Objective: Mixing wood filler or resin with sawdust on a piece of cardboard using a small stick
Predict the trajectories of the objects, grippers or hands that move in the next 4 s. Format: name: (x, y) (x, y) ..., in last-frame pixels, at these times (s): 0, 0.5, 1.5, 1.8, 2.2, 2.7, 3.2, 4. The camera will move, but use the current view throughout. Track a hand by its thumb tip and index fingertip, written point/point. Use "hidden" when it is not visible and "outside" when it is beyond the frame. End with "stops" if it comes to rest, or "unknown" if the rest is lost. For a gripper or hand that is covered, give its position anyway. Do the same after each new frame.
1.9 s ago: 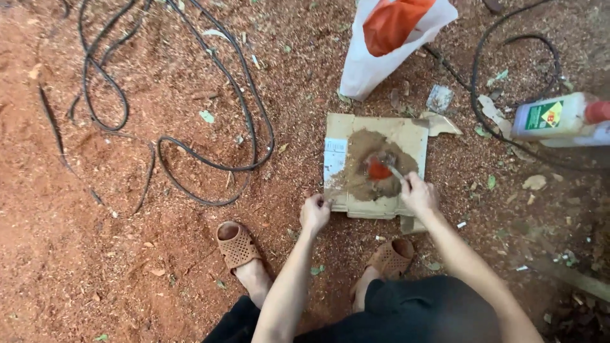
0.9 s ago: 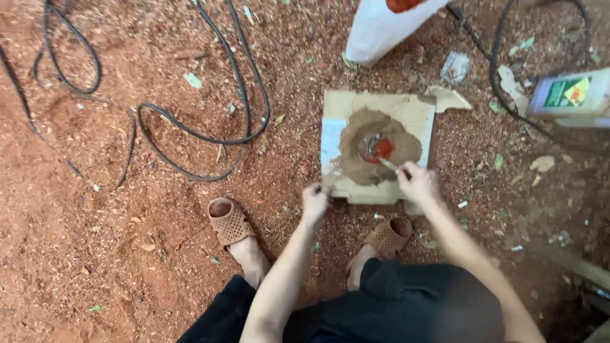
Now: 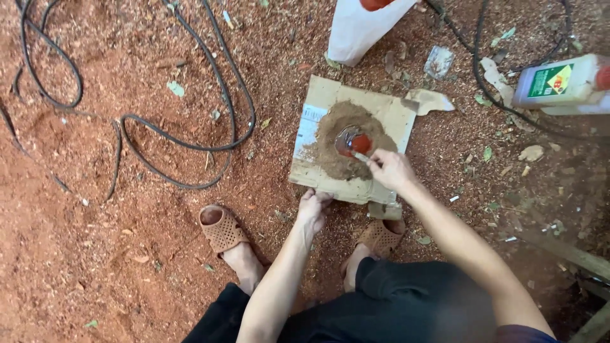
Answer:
cardboard sheet with sawdust mix: (353, 142) (344, 149) (361, 154) (343, 156) (310, 181) (207, 210) (79, 229) outside
small mixing stick: (363, 158) (357, 164) (367, 170) (357, 174) (333, 180) (218, 199) (76, 218) outside
left hand: (333, 196)/(322, 187) (324, 193)/(315, 188) (374, 107)/(371, 96) (340, 108)/(349, 103) (267, 156)/(269, 146) (158, 214)/(153, 201) (74, 260)/(62, 257) (37, 273)/(35, 278)
right hand: (371, 165)/(370, 163) (367, 171)/(366, 168) (377, 178)/(379, 173) (369, 183)/(371, 176) (345, 181)/(347, 176) (233, 195)/(230, 189) (85, 221)/(88, 208) outside

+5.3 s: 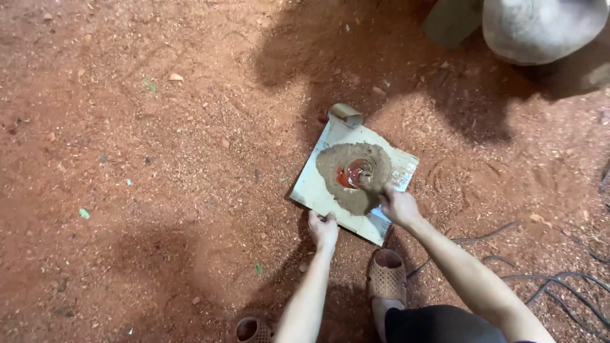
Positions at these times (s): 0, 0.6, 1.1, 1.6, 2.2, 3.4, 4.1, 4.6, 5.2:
small mixing stick: (376, 189) (380, 177) (372, 175) (376, 172) (373, 169) (378, 174) (372, 180) (369, 177) (373, 174)
left hand: (328, 213)/(322, 215) (333, 213)/(326, 214) (334, 213)/(328, 213) (334, 214)/(328, 214) (335, 215)/(329, 216) (339, 214)/(335, 205) (337, 207)/(330, 206) (332, 212)/(326, 209) (339, 207)/(332, 201)
right hand: (376, 198)/(380, 196) (387, 189)/(388, 185) (375, 181)/(379, 179) (381, 182)/(384, 179) (379, 179)/(383, 173) (385, 192)/(386, 180) (377, 192)/(377, 196) (374, 186)/(372, 182) (375, 190)/(375, 182)

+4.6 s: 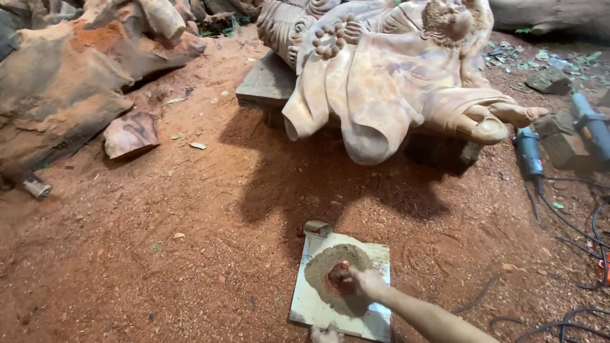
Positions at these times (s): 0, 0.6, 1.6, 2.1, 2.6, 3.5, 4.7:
cardboard sheet with sawdust mix: (341, 283) (345, 272) (346, 268) (344, 270) (344, 268) (343, 269) (321, 287)
small mixing stick: (348, 272) (350, 268) (347, 264) (354, 278) (354, 282) (364, 272) (330, 303)
left hand: (332, 322)/(326, 321) (336, 313)/(329, 310) (339, 312)/(333, 315) (338, 314)/(332, 316) (337, 310)/(332, 313) (339, 310)/(334, 315) (310, 335)/(306, 338)
right hand: (356, 279)/(353, 276) (358, 282)/(355, 275) (359, 262)/(359, 259) (368, 292)/(363, 280) (367, 289)/(364, 280) (369, 275)/(370, 269) (338, 305)/(336, 306)

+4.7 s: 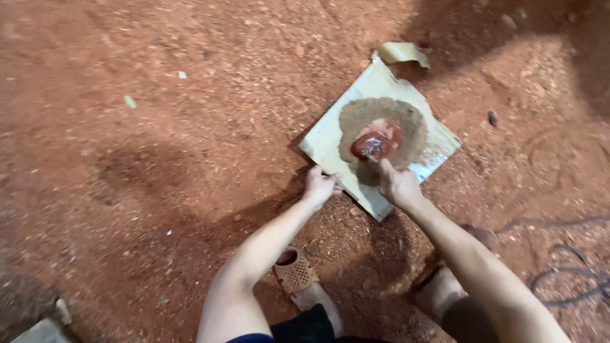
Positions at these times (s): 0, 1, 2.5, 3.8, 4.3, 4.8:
small mixing stick: (376, 163) (385, 159) (412, 167) (388, 146) (377, 159) (397, 154)
right hand: (383, 170)/(380, 169) (385, 169)/(388, 166) (411, 174)/(414, 174) (396, 153)/(399, 156) (395, 161)/(385, 166) (404, 155)/(398, 144)

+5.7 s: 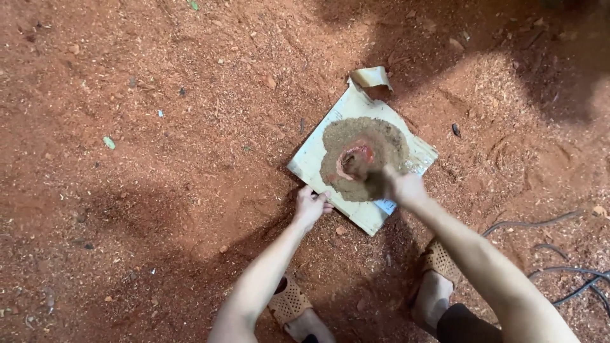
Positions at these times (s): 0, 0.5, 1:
cardboard sheet with sawdust mix: (361, 159) (365, 151) (365, 131)
small mixing stick: (378, 169) (382, 147) (377, 128)
left hand: (326, 191)/(320, 187) (327, 183)/(323, 177) (326, 171)/(326, 166)
right hand: (384, 166)/(372, 171) (393, 145)/(394, 156) (387, 135)/(390, 135)

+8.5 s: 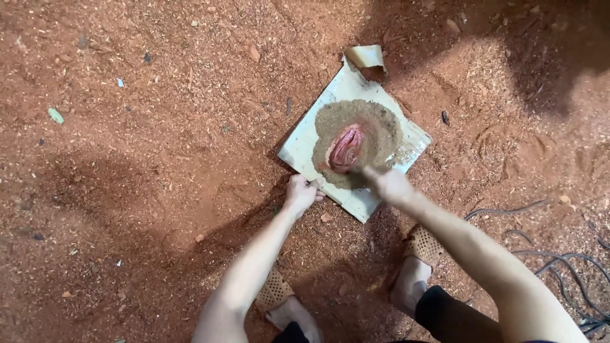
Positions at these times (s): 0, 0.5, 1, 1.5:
small mixing stick: (360, 170) (399, 144) (369, 175) (350, 160)
right hand: (368, 175)/(366, 174) (402, 150)/(402, 150) (379, 177)/(379, 181) (356, 176)/(356, 167)

